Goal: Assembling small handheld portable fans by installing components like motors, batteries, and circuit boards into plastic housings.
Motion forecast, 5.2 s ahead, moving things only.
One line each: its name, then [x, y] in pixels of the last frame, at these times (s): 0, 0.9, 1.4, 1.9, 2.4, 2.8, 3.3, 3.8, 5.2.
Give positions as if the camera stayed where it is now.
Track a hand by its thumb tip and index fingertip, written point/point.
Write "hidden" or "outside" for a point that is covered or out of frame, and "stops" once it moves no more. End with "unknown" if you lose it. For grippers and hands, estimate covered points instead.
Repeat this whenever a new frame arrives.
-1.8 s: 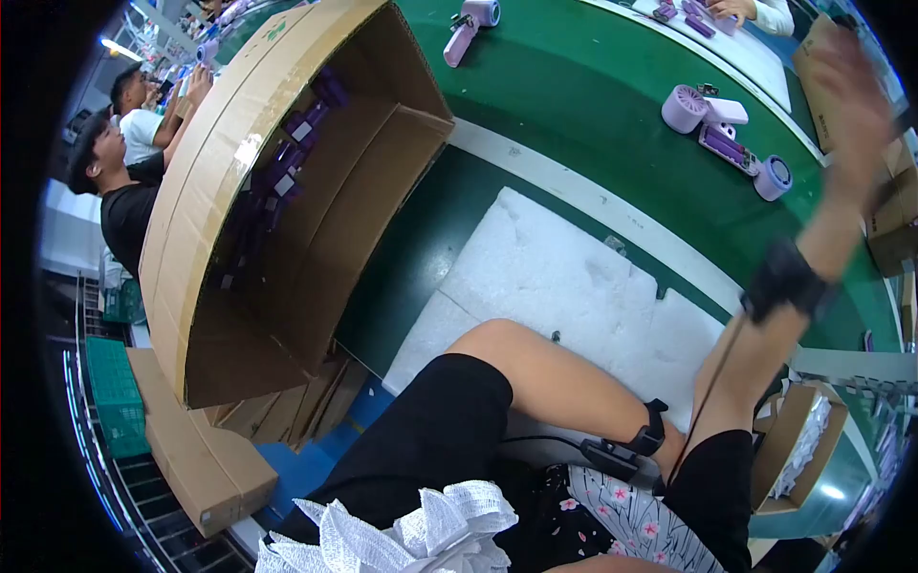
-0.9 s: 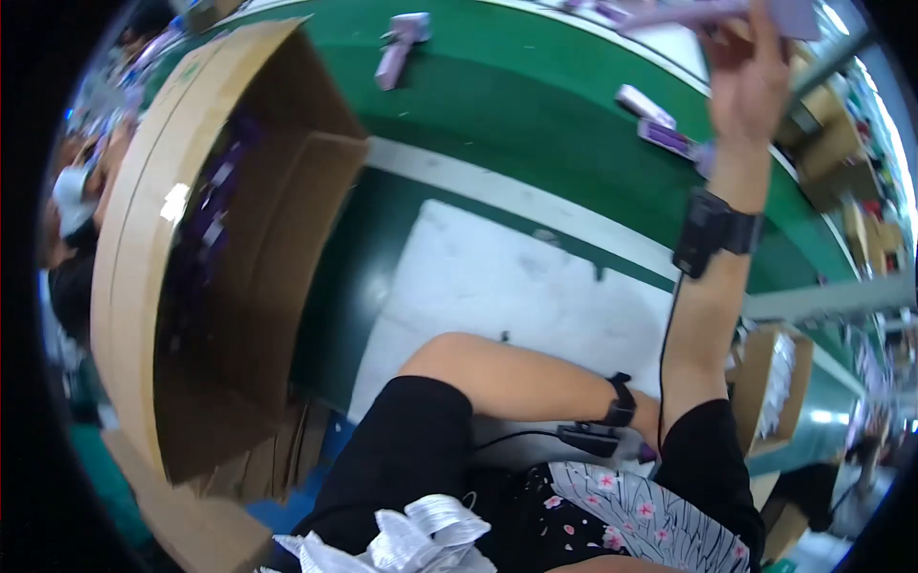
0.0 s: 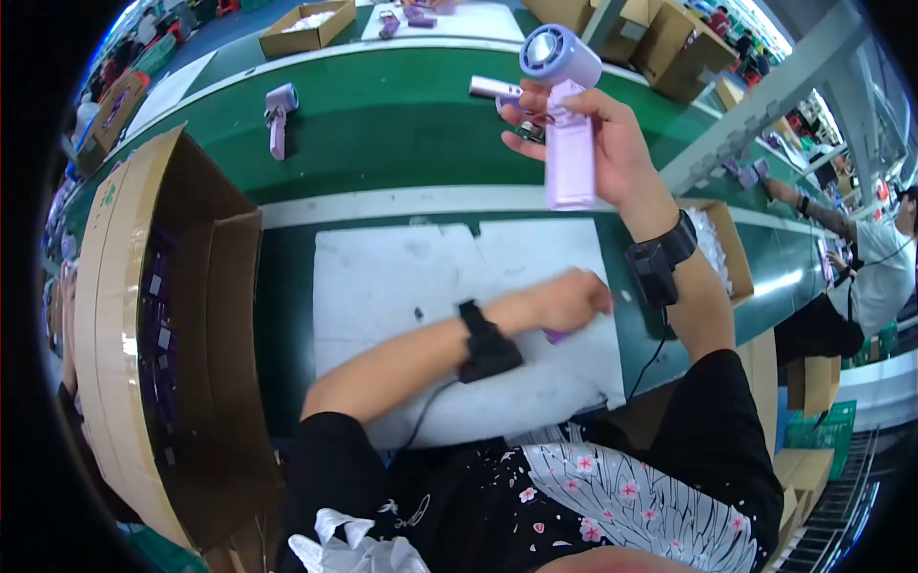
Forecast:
lilac handheld fan housing: [567, 115] [531, 225] [514, 275] stops
purple two-cell battery pack: [556, 334] [579, 260] [545, 289] [537, 311] [537, 321] [553, 291] [557, 321] [543, 312] [558, 309]
small green circuit board: [532, 130] [500, 245] [484, 300] [496, 298] [494, 294] [488, 296] [492, 294] [490, 289] [501, 284]
left hand: [600, 307]/[602, 311] [567, 250]/[559, 214] [493, 317]/[489, 296] [498, 312]/[496, 297] [483, 318]/[500, 306] [484, 314]/[495, 300] [506, 307]/[501, 300] [502, 294]/[508, 288] [495, 308]/[503, 272]
right hand: [568, 98]/[521, 82] [515, 289]/[520, 238] [522, 296]/[534, 277] [519, 312]/[520, 296] [518, 322]/[519, 299] [521, 307]/[530, 286] [526, 321]/[531, 316] [525, 307]/[518, 286] [523, 309]/[523, 300]

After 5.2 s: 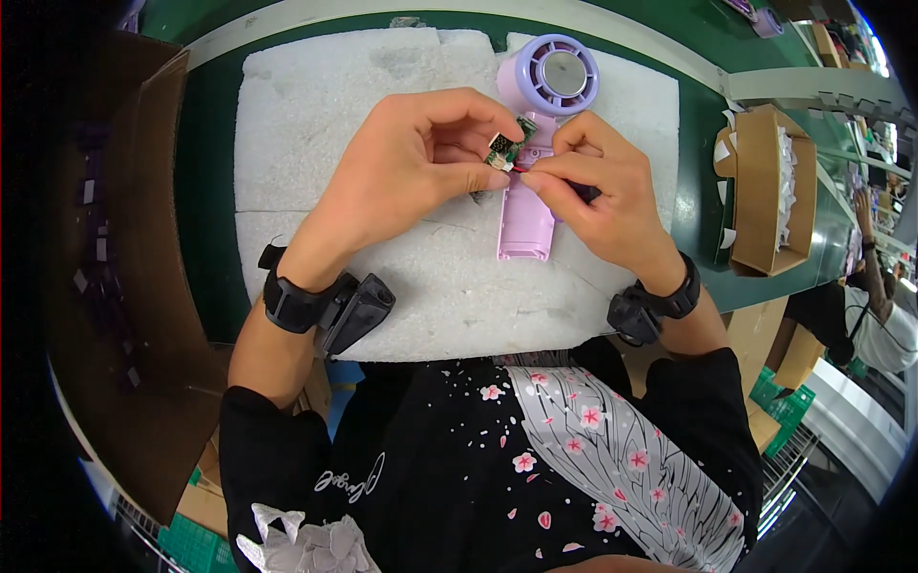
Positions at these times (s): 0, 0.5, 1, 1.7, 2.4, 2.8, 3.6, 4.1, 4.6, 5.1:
lilac handheld fan housing: [539, 140] [539, 140] [539, 140] [541, 133] [547, 135] [543, 137] [539, 138] [509, 113] [498, 117] [502, 117]
purple two-cell battery pack: [581, 193] [581, 197] [584, 192] [586, 193] [597, 208] [591, 206] [575, 213] [567, 192] [561, 222] [531, 220]
small green circuit board: [509, 145] [522, 143] [537, 144] [546, 148] [547, 159] [541, 155] [529, 156] [504, 126] [487, 141] [499, 144]
left hand: [495, 178]/[515, 128] [492, 168]/[521, 124] [495, 165]/[524, 124] [501, 162]/[523, 136] [508, 179]/[533, 136] [504, 170]/[534, 133] [501, 155]/[537, 137] [474, 147]/[505, 116] [467, 164]/[495, 120] [472, 160]/[495, 128]
right hand: [533, 182]/[535, 171] [536, 179]/[535, 163] [534, 168]/[547, 122] [540, 161]/[554, 126] [561, 170]/[571, 149] [557, 164]/[565, 145] [545, 193]/[560, 155] [558, 220]/[546, 144] [581, 302]/[503, 175] [531, 277]/[509, 175]

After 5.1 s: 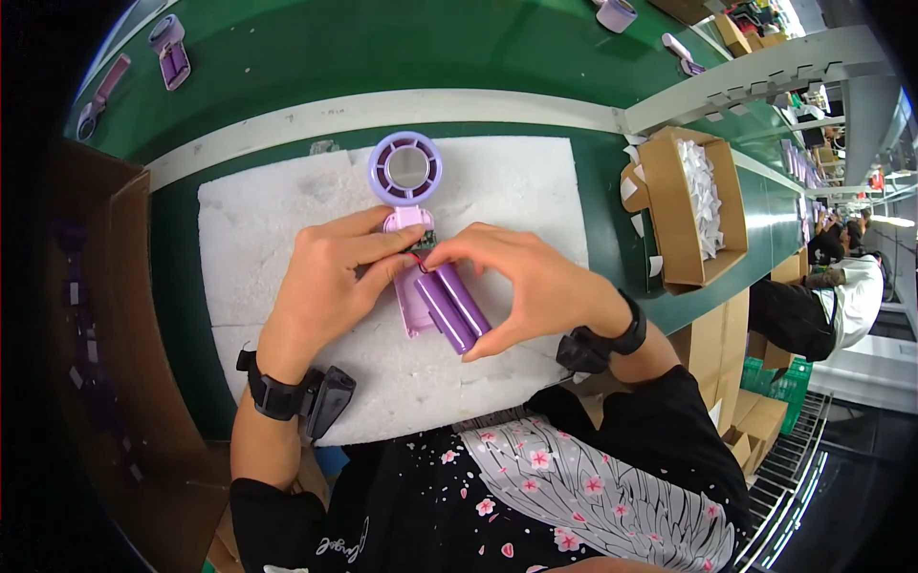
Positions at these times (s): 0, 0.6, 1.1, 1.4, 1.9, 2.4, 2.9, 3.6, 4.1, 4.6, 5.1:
lilac handheld fan housing: [410, 223] [396, 232] [395, 238] [403, 236] [409, 242] [418, 247] [409, 239] outside stops
purple two-cell battery pack: [453, 307] [408, 311] [412, 299] [400, 301] [408, 306] [419, 319] [411, 308] [510, 19] stops
small green circuit board: [422, 241] [438, 230] [439, 234] [438, 233] [416, 235] [433, 252] [447, 212] hidden hidden hidden hidden
lilac handheld fan housing: [102, 97] [102, 97] [102, 97] [102, 97] [102, 97] [102, 97] [102, 97] [102, 97] [102, 97] [102, 97] [174, 49]
left hand: [401, 259]/[415, 227] [409, 250]/[428, 218] [416, 251]/[439, 218] [424, 270]/[441, 215] [418, 290]/[430, 215] [431, 301]/[440, 232] [436, 252]/[437, 184] [64, 301]/[68, 302] [67, 263]/[70, 256] [401, 231]/[406, 202] [173, 69]/[137, 69]
right hand: [473, 352]/[434, 268] [456, 342]/[431, 274] [463, 322]/[466, 293] [460, 321]/[470, 284] [435, 317]/[428, 241] [451, 284]/[441, 261] [467, 279]/[452, 217] [413, 242]/[410, 232] [409, 236]/[403, 215] [413, 275]/[411, 248] [403, 267]/[412, 248]

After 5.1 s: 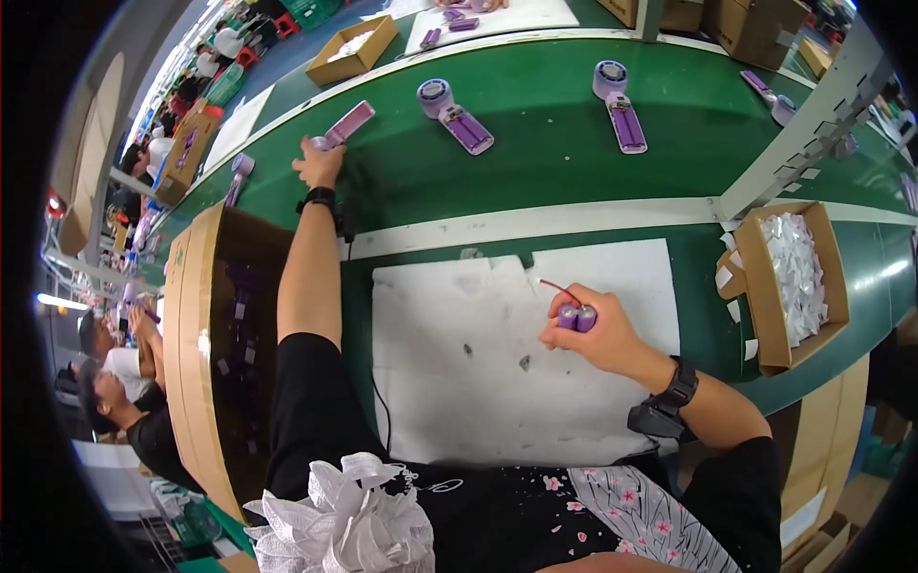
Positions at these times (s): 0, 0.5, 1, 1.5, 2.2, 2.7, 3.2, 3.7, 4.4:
lilac handheld fan housing: [340, 129] [397, 120] [570, 335] [578, 321] stops
purple two-cell battery pack: [577, 318] [599, 302] [602, 305] [602, 338] [600, 356] [617, 359] [620, 346] stops
small green circuit board: hidden hidden [538, 334] [547, 331] [559, 335] [551, 334] [541, 331] [545, 335] [552, 326]
left hand: [341, 144]/[303, 137] [376, 146]/[362, 124] [554, 315]/[554, 257] [551, 349]/[546, 330] [540, 353]/[561, 343] [548, 356]/[560, 336] [560, 342]/[562, 335] [550, 353]/[556, 334] [547, 351]/[557, 315]
right hand: [544, 336]/[554, 322] [569, 287]/[574, 287] [569, 317]/[594, 298] [579, 326]/[589, 318] [587, 351]/[585, 338] [579, 363]/[591, 344] [580, 352]/[580, 339] [583, 345]/[576, 336] [585, 346]/[578, 338]

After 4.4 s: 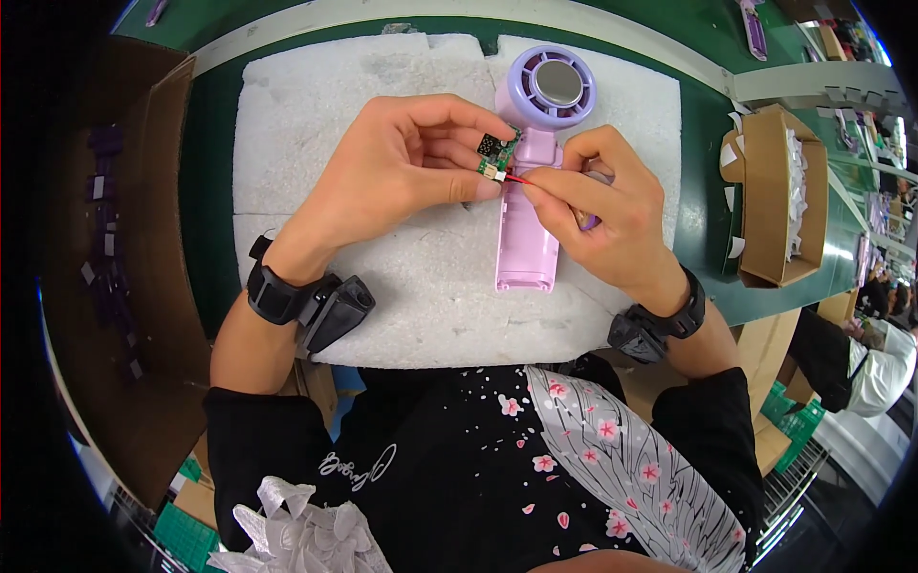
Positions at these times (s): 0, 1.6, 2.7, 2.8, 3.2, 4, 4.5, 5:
lilac handheld fan housing: [536, 158] [540, 161] [538, 162] [538, 163] [536, 163] [519, 144] [505, 133] [498, 129]
purple two-cell battery pack: [591, 201] [581, 220] [580, 227] [580, 226] [579, 228] [572, 205] [563, 193] [559, 191]
small green circuit board: [498, 155] [540, 178] [538, 176] [537, 175] [535, 178] [512, 163] [500, 156] [495, 151]
white adhesive backing paper: hidden [595, 210] [602, 211] [602, 211] [601, 215] [585, 197] [575, 187] [569, 184]
left hand: [487, 190]/[506, 140] [496, 187]/[523, 166] [507, 199]/[533, 155] [507, 198]/[537, 152] [499, 177]/[538, 142] [475, 178]/[524, 152] [464, 168]/[511, 144] [458, 164]/[502, 137]
right hand: [537, 191]/[532, 177] [534, 195]/[537, 151] [546, 188]/[555, 171] [544, 187]/[554, 169] [545, 182]/[550, 168] [536, 216]/[555, 185] [584, 216]/[585, 203] [573, 207]/[577, 196]

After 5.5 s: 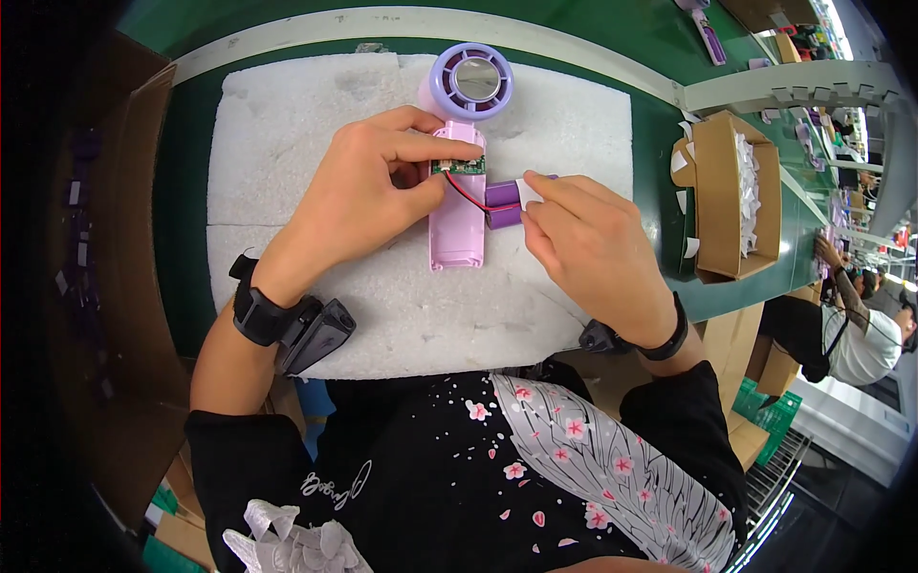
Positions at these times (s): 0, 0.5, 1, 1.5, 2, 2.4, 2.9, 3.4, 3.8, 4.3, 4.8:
purple two-cell battery pack: [521, 201] [529, 196] [535, 177] [533, 182] [534, 196] [528, 199] [529, 200] [541, 225] [540, 242] [545, 240] [500, 247]
small green circuit board: [458, 166] [467, 159] [469, 162] [468, 161] [461, 164] [460, 166] [461, 168] [463, 164] [462, 166] [463, 173] [479, 169]
left hand: [424, 182]/[473, 153] [435, 174]/[480, 144] [443, 178]/[481, 149] [437, 174]/[478, 143] [459, 182]/[473, 153] [450, 186]/[466, 157] [445, 189]/[469, 161] [439, 191]/[476, 154] [446, 186]/[476, 152] [453, 189]/[476, 154] [445, 187]/[477, 151]
right hand: [536, 223]/[539, 214] [542, 205]/[551, 200] [766, 165]/[768, 162] [529, 206]/[518, 172] [563, 210]/[546, 170] [567, 200]/[542, 173] [567, 204]/[542, 171] [534, 243]/[525, 206] [555, 277]/[504, 191] [561, 302]/[515, 172] [516, 295]/[495, 200]

